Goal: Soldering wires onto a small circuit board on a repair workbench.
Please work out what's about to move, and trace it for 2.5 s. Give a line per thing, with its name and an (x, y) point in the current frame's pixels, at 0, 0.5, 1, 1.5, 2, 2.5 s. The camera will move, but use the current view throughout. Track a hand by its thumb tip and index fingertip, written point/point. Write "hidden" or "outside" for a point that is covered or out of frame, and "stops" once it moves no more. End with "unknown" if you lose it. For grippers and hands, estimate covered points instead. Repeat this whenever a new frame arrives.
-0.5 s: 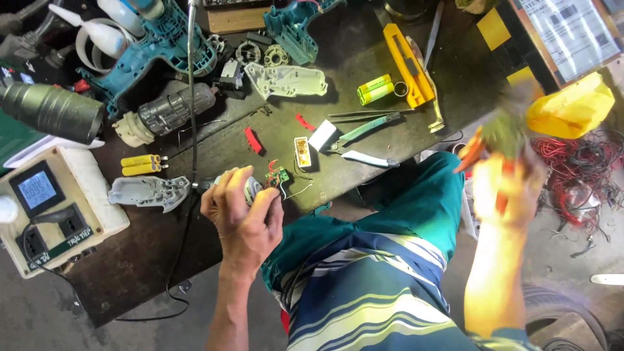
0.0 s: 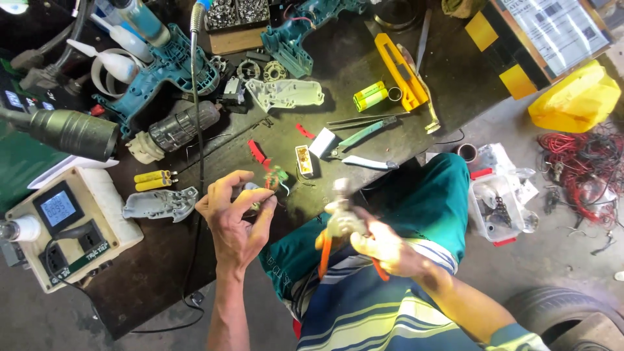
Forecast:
orange-handled wire stripper: (341, 226) (321, 234) (327, 240) (332, 242) (344, 227) (343, 222)
small motor with wired green circuit board: (253, 197) (261, 201) (269, 212) (270, 224) (264, 220) (285, 209)
left hand: (273, 196)/(272, 197) (286, 201)/(282, 203) (281, 225)/(277, 197) (285, 246)/(272, 204) (294, 236)/(248, 213) (304, 224)/(264, 206)
right hand: (348, 239)/(330, 205) (321, 241)/(314, 213) (330, 246)/(324, 245) (338, 246)/(329, 246) (348, 243)/(342, 237) (350, 236)/(338, 233)

